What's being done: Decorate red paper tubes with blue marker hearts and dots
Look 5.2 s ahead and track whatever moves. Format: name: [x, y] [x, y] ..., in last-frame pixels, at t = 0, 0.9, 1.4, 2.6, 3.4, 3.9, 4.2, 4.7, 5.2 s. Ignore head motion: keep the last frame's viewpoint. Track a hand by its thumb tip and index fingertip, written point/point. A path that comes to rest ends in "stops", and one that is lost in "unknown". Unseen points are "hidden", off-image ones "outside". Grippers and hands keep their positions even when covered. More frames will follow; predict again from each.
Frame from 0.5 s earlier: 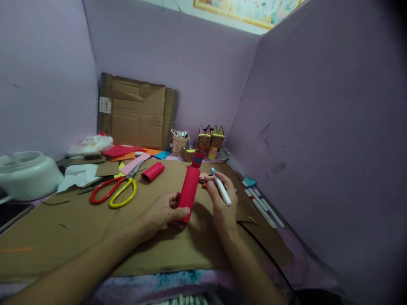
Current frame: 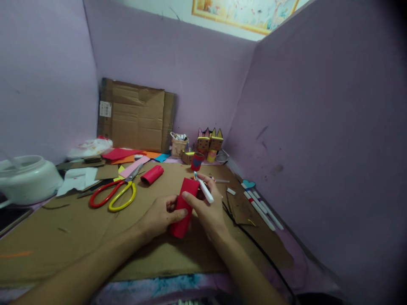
white marker with blue tip: [204, 189] [218, 192] [216, 191] [211, 190] [209, 192] [209, 193] [215, 191] [215, 190] [219, 191]
right hand: [185, 192]/[196, 176] [208, 186]/[203, 185] [206, 186]/[201, 186] [201, 187]/[197, 184] [198, 189]/[195, 186] [199, 189]/[195, 192] [205, 185]/[199, 194] [206, 183]/[199, 186] [210, 185]/[202, 190]

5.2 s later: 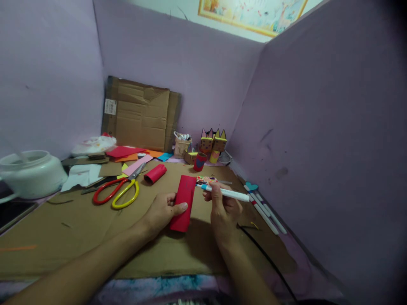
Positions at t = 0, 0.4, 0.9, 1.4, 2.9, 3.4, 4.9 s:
white marker with blue tip: [223, 192] [221, 195] [222, 196] [215, 196] [208, 197] [215, 195] [226, 197]
left hand: [194, 205]/[188, 204] [193, 204]/[189, 202] [190, 215]/[188, 203] [190, 214]/[188, 203] [188, 216]/[189, 204] [191, 215]/[189, 204] [194, 219]/[189, 212]
right hand: [215, 185]/[206, 191] [211, 187]/[204, 192] [215, 190]/[206, 192] [205, 192]/[200, 197] [197, 194]/[195, 198] [204, 190]/[201, 195] [226, 188]/[214, 189]

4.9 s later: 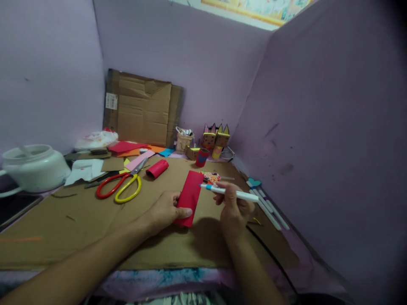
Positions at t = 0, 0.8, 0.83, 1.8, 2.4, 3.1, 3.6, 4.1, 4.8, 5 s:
long red paper tube: [189, 198] [190, 197] [190, 197] [186, 194] stops
white marker with blue tip: [230, 192] [221, 194] [221, 194] [228, 194] [220, 199] [214, 198] [214, 198] [212, 197] [210, 199] [214, 197]
right hand: [229, 183]/[217, 184] [214, 186]/[207, 191] [214, 186]/[207, 191] [222, 184]/[213, 189] [212, 189]/[207, 196] [203, 191]/[201, 196] [203, 190]/[201, 196] [200, 190]/[198, 197] [198, 191]/[197, 200] [202, 190]/[201, 199]

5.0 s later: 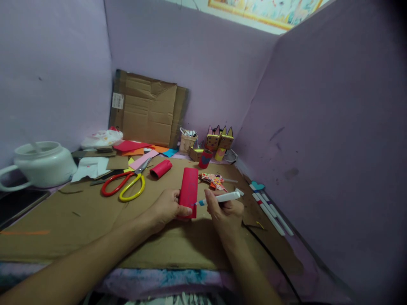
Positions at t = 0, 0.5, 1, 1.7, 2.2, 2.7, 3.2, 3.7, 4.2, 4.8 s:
long red paper tube: [189, 193] [189, 193] [189, 189] [195, 199] [196, 203] [190, 204] stops
white marker with blue tip: [218, 199] [220, 197] [235, 195] [223, 188] [219, 189] [238, 179] [237, 198] [229, 198] stops
left hand: [196, 214]/[195, 202] [196, 215]/[195, 201] [195, 209]/[192, 196] [188, 223]/[200, 206] [198, 211]/[201, 196] [195, 204]/[193, 198] [195, 203]/[192, 201] stops
right hand: [206, 191]/[205, 200] [210, 188]/[208, 194] [228, 184]/[219, 192] [210, 189]/[215, 180] [201, 192]/[212, 179] [236, 172]/[224, 169] [228, 190]/[219, 192] [219, 190]/[212, 194] [216, 192]/[211, 195] [217, 192]/[211, 197]

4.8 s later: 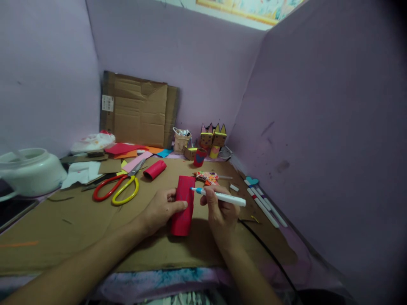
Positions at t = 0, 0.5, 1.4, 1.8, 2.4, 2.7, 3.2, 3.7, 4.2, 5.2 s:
right hand: [209, 190]/[203, 195] [207, 190]/[201, 194] [207, 186]/[203, 186] [214, 185]/[207, 189] [208, 188]/[203, 188] [206, 189]/[202, 188] [207, 188]/[203, 187] [209, 188]/[205, 186] [206, 190]/[202, 188] [206, 189]/[201, 190]

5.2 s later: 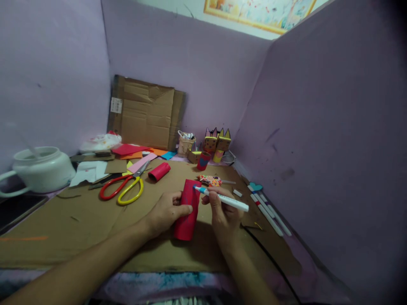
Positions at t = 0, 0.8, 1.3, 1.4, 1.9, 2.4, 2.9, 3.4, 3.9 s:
white marker with blue tip: [222, 198] [224, 199] [225, 199] [226, 200] [227, 199] [225, 201] [229, 202] [225, 201] [231, 200]
right hand: [211, 193]/[206, 194] [214, 193]/[208, 197] [215, 192]/[208, 197] [216, 192]/[209, 197] [217, 192]/[210, 198] [214, 194]/[208, 199] [219, 194]/[211, 200] [215, 194]/[208, 199] [221, 194]/[212, 199]

